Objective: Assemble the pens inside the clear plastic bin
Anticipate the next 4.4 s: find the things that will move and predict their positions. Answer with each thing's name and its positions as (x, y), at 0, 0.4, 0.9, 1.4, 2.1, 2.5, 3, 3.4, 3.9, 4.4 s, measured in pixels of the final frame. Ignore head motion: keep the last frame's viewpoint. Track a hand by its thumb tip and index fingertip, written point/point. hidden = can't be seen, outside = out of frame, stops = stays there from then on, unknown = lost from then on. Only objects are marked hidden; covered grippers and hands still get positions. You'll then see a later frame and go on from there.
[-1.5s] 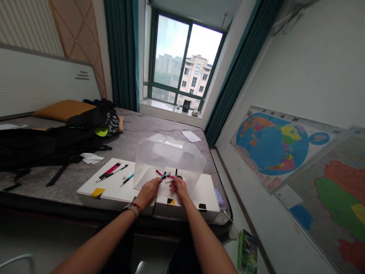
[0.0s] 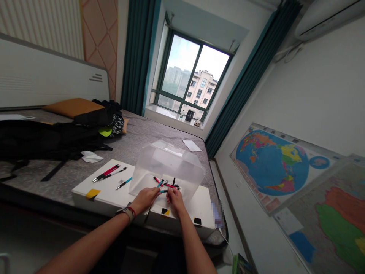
right hand: (169, 188)/(168, 194) (169, 188)/(169, 196) (166, 191)/(169, 191) (167, 190)/(168, 193) (166, 190)/(168, 191) (166, 192)/(168, 189) (166, 191)/(167, 192) (169, 190)/(170, 188) (172, 188)/(174, 186) (172, 188)/(174, 183)

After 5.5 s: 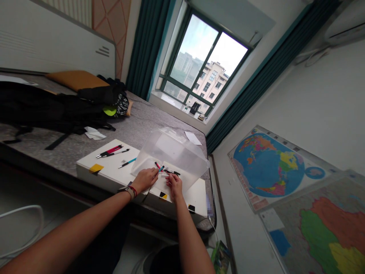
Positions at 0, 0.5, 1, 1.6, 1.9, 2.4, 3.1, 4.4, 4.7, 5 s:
left hand: (158, 175)/(158, 174) (160, 178)/(161, 178) (158, 173)/(157, 173) (158, 173)/(158, 172) (159, 176)/(163, 172) (156, 176)/(163, 173) (159, 176)/(162, 169) (159, 177)/(164, 169) (157, 175)/(162, 170) (156, 173)/(159, 167)
right hand: (170, 176)/(169, 174) (169, 176)/(168, 176) (173, 175)/(175, 175) (174, 175)/(178, 170) (171, 175)/(172, 173) (166, 177)/(165, 176) (171, 175)/(172, 174) (169, 173)/(168, 175) (168, 174)/(167, 175) (172, 173)/(173, 173)

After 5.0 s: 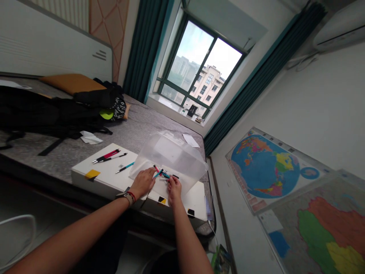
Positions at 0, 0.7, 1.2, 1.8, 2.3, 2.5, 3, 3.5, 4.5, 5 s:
left hand: (155, 178)/(158, 171) (155, 179)/(156, 176) (160, 186)/(159, 184) (159, 185)/(159, 183) (158, 182)/(159, 179) (158, 180)/(158, 179) (157, 176)/(152, 177) (156, 177)/(152, 179) (156, 177)/(152, 180) (159, 170)/(154, 173)
right hand: (171, 177)/(171, 176) (172, 181)/(173, 176) (168, 179)/(167, 176) (161, 180)/(160, 175) (170, 176)/(167, 176) (171, 177)/(168, 179) (172, 175)/(172, 177) (171, 185)/(169, 185) (170, 188)/(168, 187) (170, 188)/(169, 188)

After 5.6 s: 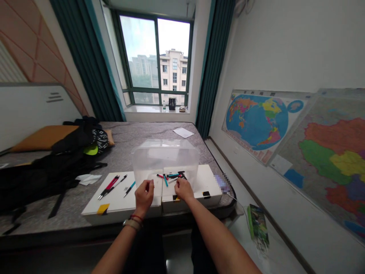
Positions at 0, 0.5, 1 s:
left hand: (154, 181)/(154, 185) (131, 187)/(129, 189) (130, 187)/(128, 188)

